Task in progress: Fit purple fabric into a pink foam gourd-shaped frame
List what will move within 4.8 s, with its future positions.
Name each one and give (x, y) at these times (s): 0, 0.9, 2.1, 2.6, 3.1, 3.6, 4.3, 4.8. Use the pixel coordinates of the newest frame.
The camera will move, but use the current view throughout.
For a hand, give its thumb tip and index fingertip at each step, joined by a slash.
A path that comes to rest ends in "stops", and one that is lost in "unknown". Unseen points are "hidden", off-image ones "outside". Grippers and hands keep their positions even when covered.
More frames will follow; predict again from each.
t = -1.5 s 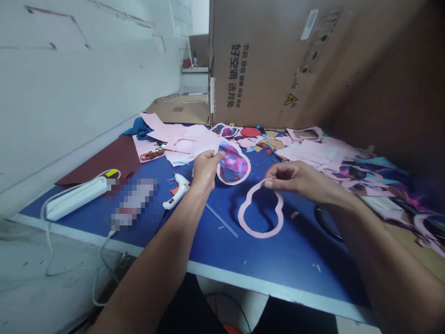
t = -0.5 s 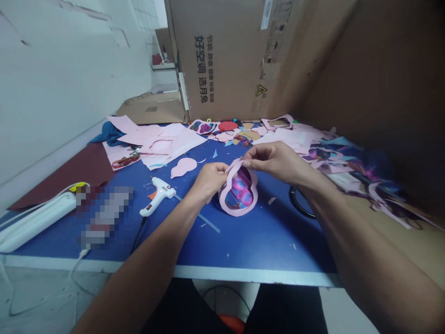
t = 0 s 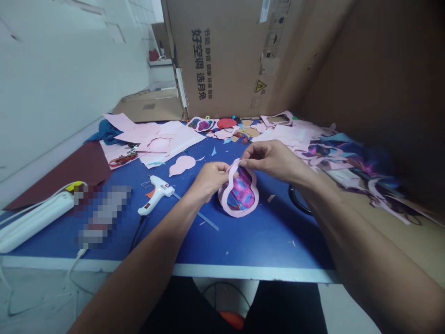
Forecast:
right hand: (235, 163)/(245, 165) (235, 165)/(244, 155) (234, 163)/(244, 156) stops

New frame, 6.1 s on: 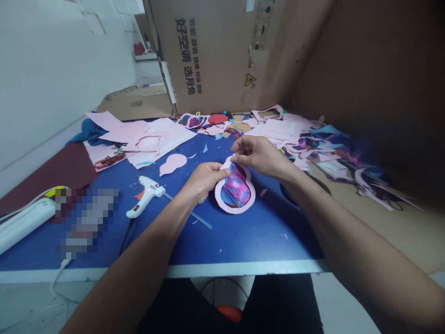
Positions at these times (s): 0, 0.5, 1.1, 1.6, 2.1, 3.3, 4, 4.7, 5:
pink foam gourd-shaped outline: (235, 187) (234, 185) (232, 181) (233, 183) (234, 184) (230, 181) (216, 164) (211, 159) (210, 158)
purple fabric piece with pink foam border: (236, 186) (235, 185) (232, 180) (234, 182) (234, 183) (230, 180) (216, 164) (211, 159) (210, 158)
left hand: (234, 172)/(229, 176) (235, 172)/(229, 175) (231, 168)/(226, 170) (233, 169)/(228, 173) (236, 166)/(229, 172) (229, 160)/(222, 170) (206, 146)/(202, 158) (197, 141)/(195, 153) (196, 142)/(196, 153)
right hand: (231, 161)/(233, 154) (228, 160)/(233, 153) (227, 154)/(231, 159) (225, 156)/(232, 161) (224, 156)/(231, 161) (226, 149)/(240, 162) (220, 168)/(232, 170) (218, 177)/(221, 166) (217, 178)/(219, 163)

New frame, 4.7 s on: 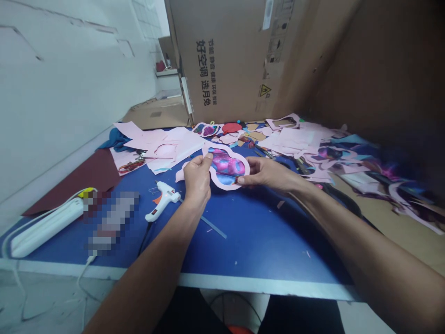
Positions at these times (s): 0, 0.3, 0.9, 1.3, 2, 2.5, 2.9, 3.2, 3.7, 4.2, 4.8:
pink foam gourd-shaped outline: (227, 167) (226, 166) (225, 166) (238, 171) (236, 172) (232, 169) (233, 169) (242, 179) (249, 192) (254, 185) (256, 181)
purple fabric piece with pink foam border: (227, 167) (226, 166) (225, 166) (238, 172) (236, 172) (232, 170) (233, 170) (242, 179) (249, 192) (255, 185) (257, 182)
left hand: (214, 149)/(211, 161) (213, 150)/(212, 160) (213, 149)/(211, 161) (230, 154)/(221, 170) (226, 155)/(221, 166) (220, 151)/(216, 164) (221, 152)/(217, 165) (235, 159)/(227, 171) (251, 171)/(240, 180) (255, 175)/(245, 184) (258, 178)/(246, 187)
right hand: (234, 185)/(237, 173) (233, 186)/(234, 171) (231, 178)/(230, 160) (237, 165)/(244, 167) (250, 144)/(246, 160) (239, 171)/(244, 168) (238, 171)/(243, 169) (239, 165)/(243, 165) (237, 166)/(242, 173) (245, 159)/(255, 165) (249, 155)/(256, 163)

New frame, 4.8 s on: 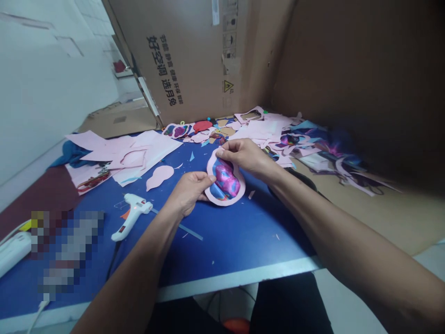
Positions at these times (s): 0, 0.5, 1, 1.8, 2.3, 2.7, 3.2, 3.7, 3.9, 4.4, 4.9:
left hand: (225, 176)/(217, 186) (221, 175)/(220, 184) (221, 174)/(217, 183) (222, 178)/(220, 185) (224, 178)/(220, 184) (221, 178)/(222, 184) (222, 178)/(224, 183) (225, 177)/(223, 178) (224, 177)/(222, 176) (222, 180)/(221, 181) (222, 179)/(218, 180)
right hand: (213, 154)/(223, 160) (216, 149)/(225, 156) (216, 148)/(226, 155) (216, 146)/(227, 154) (216, 147)/(226, 154) (217, 146)/(224, 153) (218, 147)/(220, 152) (215, 150)/(218, 156) (212, 154)/(214, 160) (210, 158)/(210, 163) (208, 155)/(212, 163)

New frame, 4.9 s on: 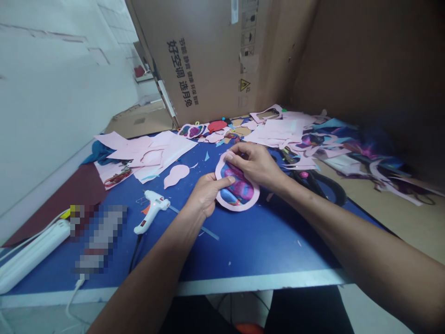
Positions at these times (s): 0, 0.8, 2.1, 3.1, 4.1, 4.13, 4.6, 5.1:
pink foam gourd-shaped outline: (237, 184) (214, 170) (212, 171) (220, 179) (218, 188) (216, 188) (185, 169) (181, 173)
purple fabric piece with pink foam border: (238, 185) (212, 167) (208, 162) (220, 168) (244, 158) (244, 158) (243, 154) (231, 161)
left hand: (239, 179)/(235, 180) (213, 161)/(210, 163) (209, 157)/(205, 161) (223, 166)/(219, 168) (220, 171)/(217, 174) (219, 171)/(216, 173) (195, 143)/(187, 133) (236, 157)/(228, 162)
right hand: (226, 154)/(229, 162) (223, 169)/(225, 162) (222, 159)/(221, 156) (214, 174)/(221, 170) (239, 158)/(249, 161) (240, 157)/(250, 160) (240, 153)/(247, 155) (225, 159)/(233, 161)

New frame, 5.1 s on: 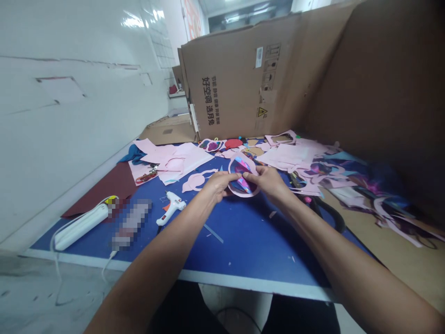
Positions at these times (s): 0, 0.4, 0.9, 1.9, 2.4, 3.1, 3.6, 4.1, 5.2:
purple fabric piece with pink foam border: (243, 177) (239, 179) (237, 181) (236, 191) (235, 187) (232, 194) (231, 200) stops
left hand: (247, 174)/(240, 178) (244, 178)/(235, 182) (241, 183)/(230, 185) (239, 192)/(219, 193) unknown
right hand: (238, 175)/(245, 177) (236, 179)/(241, 179) (233, 185)/(239, 184) (233, 189)/(236, 184) (231, 188)/(234, 184) (229, 194)/(232, 191) (228, 202)/(233, 197) (230, 201)/(236, 199) (232, 201)/(235, 199)

